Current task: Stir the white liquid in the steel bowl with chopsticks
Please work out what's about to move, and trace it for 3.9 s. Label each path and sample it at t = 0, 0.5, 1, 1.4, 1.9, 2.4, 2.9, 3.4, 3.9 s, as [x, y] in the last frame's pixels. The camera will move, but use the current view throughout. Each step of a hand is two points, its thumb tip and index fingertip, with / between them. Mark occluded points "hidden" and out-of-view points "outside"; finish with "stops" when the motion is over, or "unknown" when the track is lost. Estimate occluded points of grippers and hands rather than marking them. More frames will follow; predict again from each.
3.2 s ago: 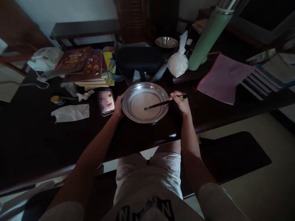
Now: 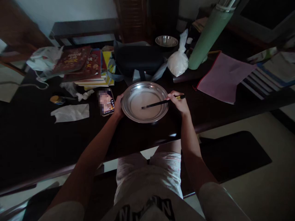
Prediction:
right hand: [168, 94]/[168, 101] [171, 91]/[170, 99] [170, 92]/[169, 100] [169, 93]/[169, 100] [169, 93]/[169, 99] [171, 91]/[170, 100] [170, 93]/[170, 101] [175, 89]/[172, 99] [169, 93]/[168, 100]

